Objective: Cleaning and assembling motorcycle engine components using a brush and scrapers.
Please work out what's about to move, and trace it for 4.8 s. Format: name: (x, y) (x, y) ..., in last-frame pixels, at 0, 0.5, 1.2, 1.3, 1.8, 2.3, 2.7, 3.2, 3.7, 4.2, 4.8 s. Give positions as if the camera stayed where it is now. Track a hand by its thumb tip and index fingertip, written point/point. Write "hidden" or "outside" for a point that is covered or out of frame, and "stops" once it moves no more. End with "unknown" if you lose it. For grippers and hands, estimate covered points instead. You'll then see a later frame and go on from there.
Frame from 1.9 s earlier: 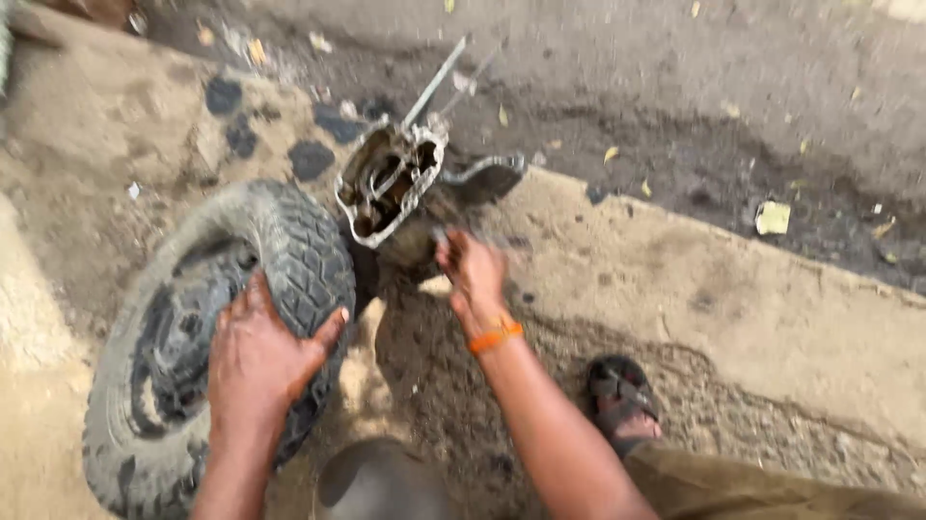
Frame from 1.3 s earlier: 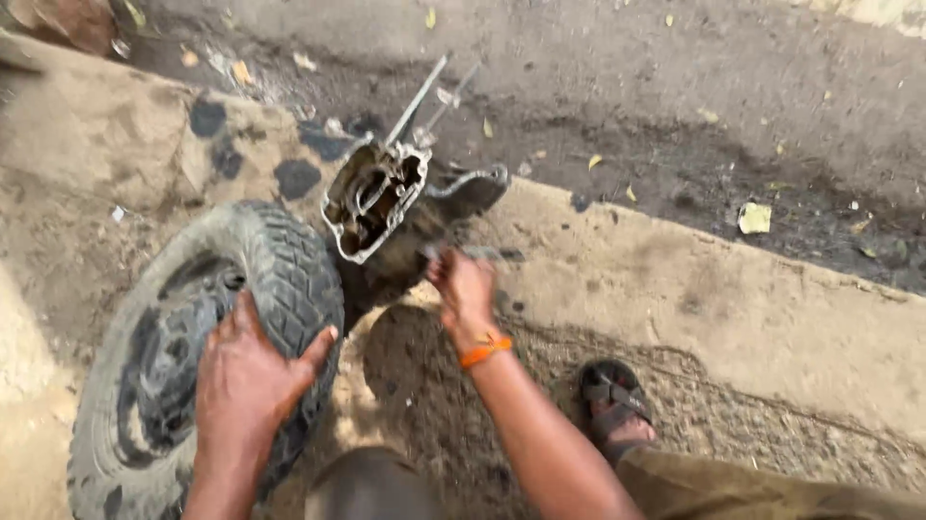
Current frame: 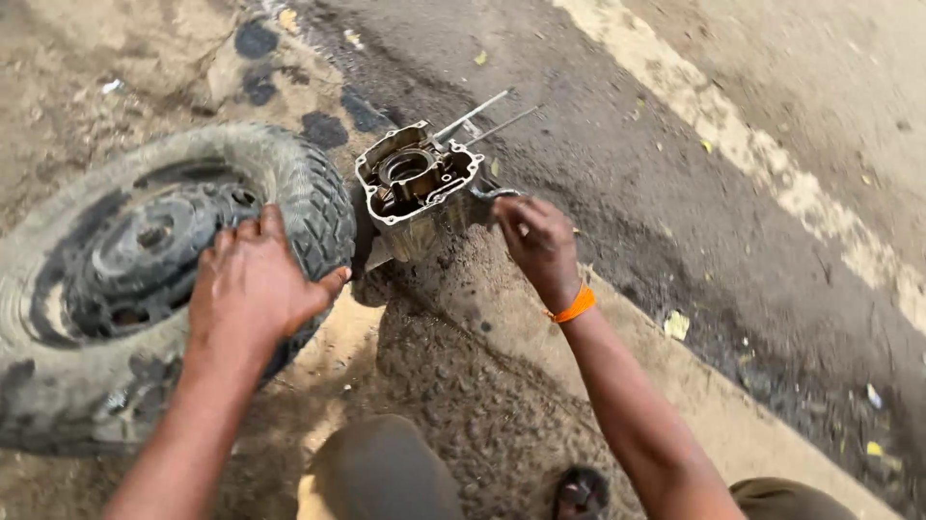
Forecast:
flat metal scraper blade: (506, 204) (484, 194) (486, 228) (516, 208) (490, 216) (485, 217) (482, 220) (488, 225) (500, 236) (568, 225) (570, 261)
left hand: (344, 272)/(261, 203) (351, 276)/(265, 206) (350, 276)/(265, 221) (347, 272)/(268, 238) (353, 270)/(265, 224) (354, 269)/(274, 241) (350, 264)/(266, 224) (355, 269)/(268, 228) (357, 269)/(276, 230) (359, 271)/(270, 205) (356, 277)/(268, 209)
right hand: (491, 223)/(490, 218) (484, 213)/(501, 216) (487, 220)/(491, 221) (493, 218)/(495, 218) (490, 213)/(495, 216) (487, 221)/(489, 220) (488, 224)/(487, 225) (490, 230)/(492, 234) (498, 247)/(498, 246) (560, 224)/(557, 221) (599, 263)/(590, 266)

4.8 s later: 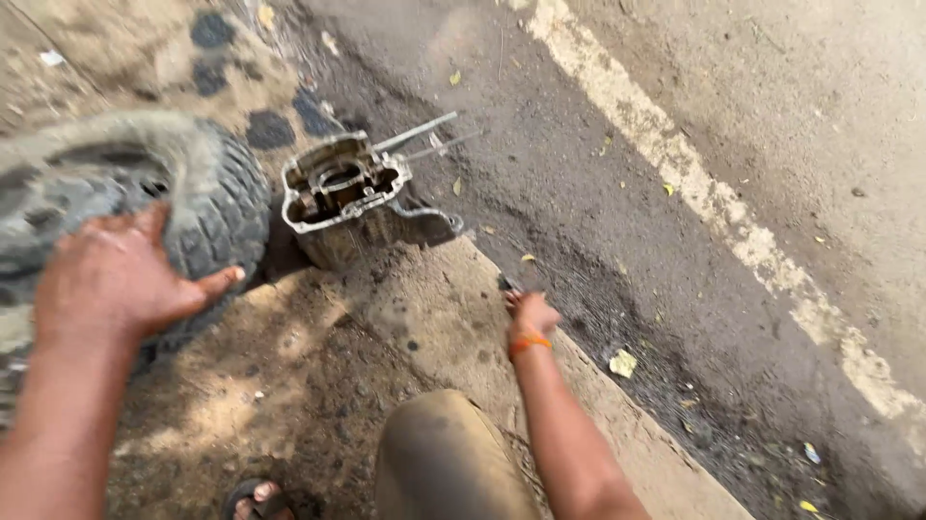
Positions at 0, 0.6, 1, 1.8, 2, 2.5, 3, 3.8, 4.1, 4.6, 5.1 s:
flat metal scraper blade: (511, 287) (510, 239) (499, 274) (427, 228) (441, 241) (444, 239) (435, 242) (379, 220) (351, 262) (321, 267) (302, 281)
left hand: (238, 282)/(154, 202) (245, 278)/(155, 201) (248, 279)/(157, 201) (236, 276)/(153, 203) (234, 278)/(148, 202) (234, 277)/(146, 205) (238, 273)/(149, 202) (232, 274)/(143, 209) (229, 279)/(141, 216) (215, 277)/(134, 217) (215, 246)/(174, 205)
right hand: (538, 293)/(529, 295) (496, 236)/(497, 227) (497, 310)/(505, 254) (433, 261)/(431, 235) (443, 264)/(438, 235) (442, 260)/(438, 233) (431, 257)/(426, 228) (383, 251)/(382, 220) (337, 275)/(345, 238) (325, 278)/(330, 249) (326, 270)/(331, 256)

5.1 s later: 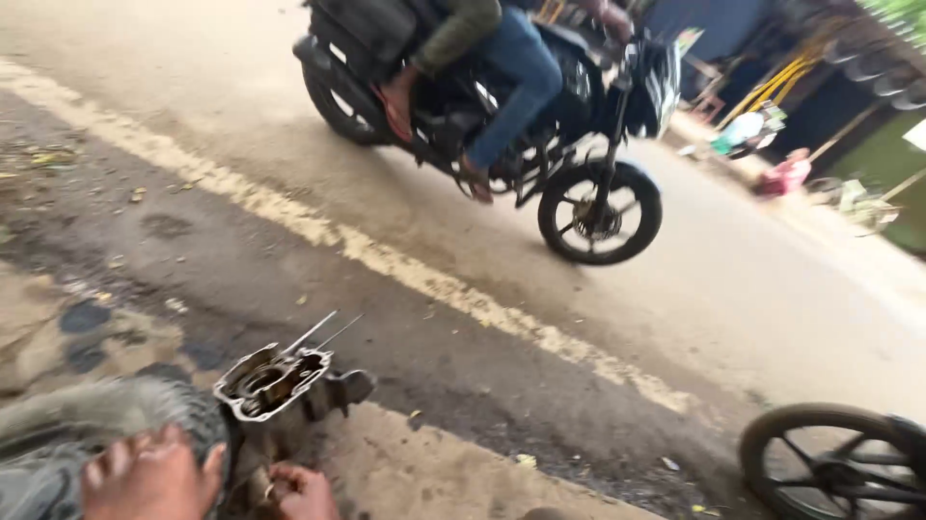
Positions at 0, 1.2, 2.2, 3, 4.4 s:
flat metal scraper blade: (271, 484) (272, 468) (299, 426) (297, 422) (262, 454)
left hand: (225, 449)/(172, 435) (201, 443)/(154, 427) (206, 441)/(158, 424) (203, 442)/(155, 432) (211, 438)/(167, 429)
right hand: (293, 461)/(292, 448) (288, 456)/(284, 440) (291, 436)/(298, 418) (283, 436)/(295, 412) (271, 454)/(277, 435)

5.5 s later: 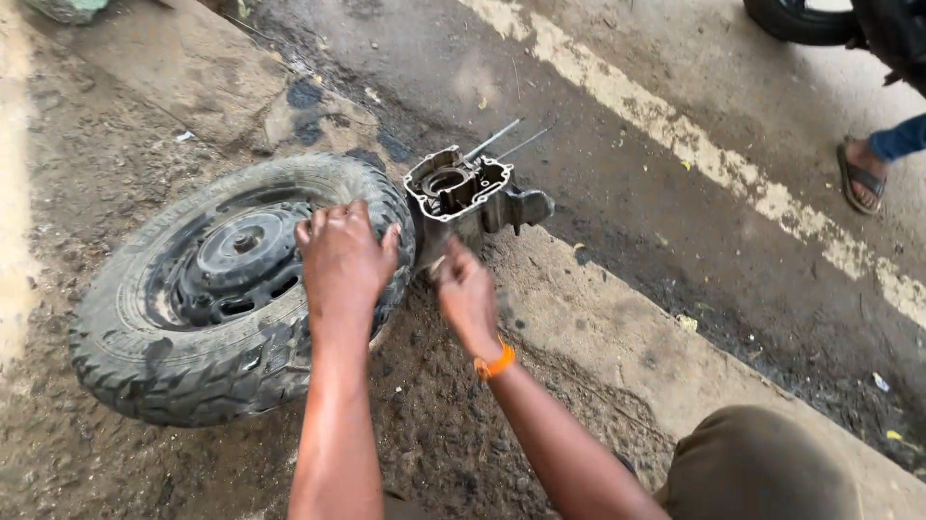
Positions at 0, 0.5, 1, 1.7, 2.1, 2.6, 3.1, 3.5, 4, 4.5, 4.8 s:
flat metal scraper blade: (440, 257) (453, 245) hidden hidden (490, 250) (503, 214) (507, 210) (478, 269) (503, 236) (530, 200) (513, 214)
left hand: (398, 231)/(358, 208) (397, 232)/(356, 207) (400, 227)/(357, 203) (501, 244)/(484, 233) (408, 230)/(366, 216) (400, 232)/(356, 217) (404, 235)/(358, 221) (403, 230)/(357, 216) (406, 229)/(357, 216) (436, 270)/(373, 199) (436, 271)/(379, 192)
right hand: (451, 259)/(453, 239) (454, 257)/(463, 232) (451, 276)/(446, 256) (494, 226)/(491, 213) (492, 251)/(486, 241) (503, 228)/(495, 217) (501, 240)/(494, 229) (497, 259)/(487, 240) (475, 251)/(469, 237) (525, 233)/(511, 212) (518, 220)/(508, 207)

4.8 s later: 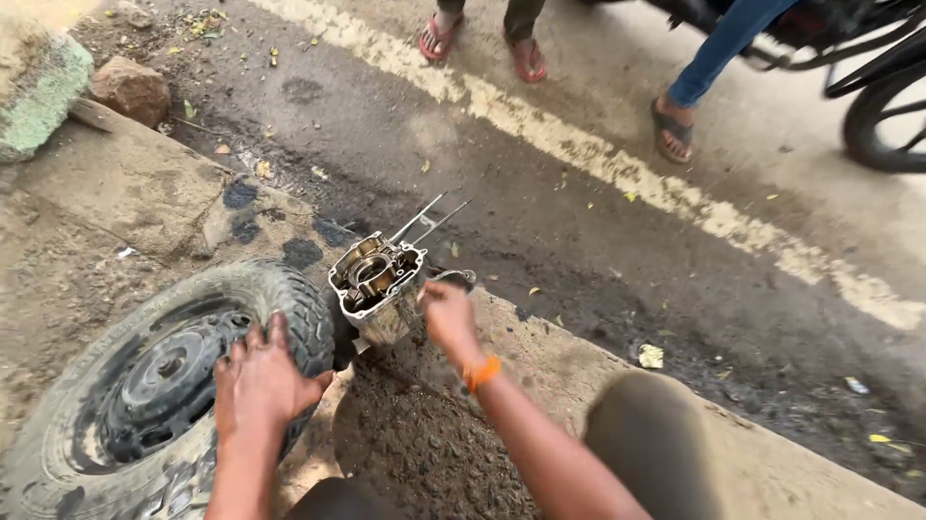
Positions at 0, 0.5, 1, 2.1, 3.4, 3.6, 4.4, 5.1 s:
flat metal scraper blade: (422, 293) (462, 220) (446, 248) (487, 275) (443, 239) stops
right hand: (426, 300)/(419, 286) (468, 236)/(464, 216) (452, 240)/(443, 238) (480, 276)/(486, 277) (431, 256)/(432, 258) (433, 248)/(435, 255) (438, 258)/(438, 259) (444, 255)/(446, 255)

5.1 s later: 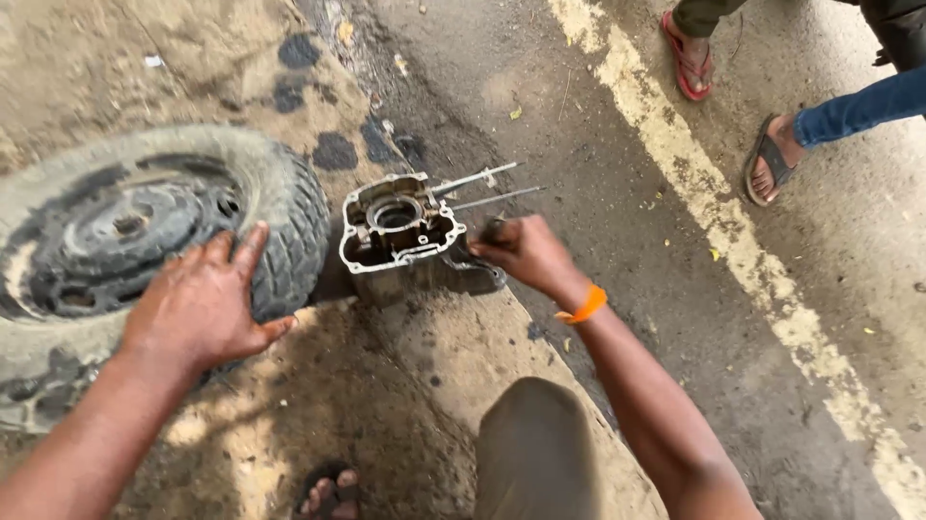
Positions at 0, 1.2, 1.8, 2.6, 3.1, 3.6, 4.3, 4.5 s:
flat metal scraper blade: (488, 234) (491, 244) (511, 220) (501, 231) (497, 234) (495, 254) (511, 230) (498, 232)
left hand: (289, 328)/(256, 224) (291, 331)/(259, 225) (293, 327)/(259, 220) (292, 329)/(256, 225) (295, 320)/(256, 219) (288, 304)/(255, 230) (278, 312)/(248, 242) (274, 315)/(240, 247)
right hand: (477, 249)/(480, 248) (474, 255)/(476, 252) (486, 237)/(502, 247) (491, 251)/(514, 264) (484, 253)/(500, 265) (481, 251)/(487, 246) (493, 244)/(490, 245) (493, 245)/(495, 248)

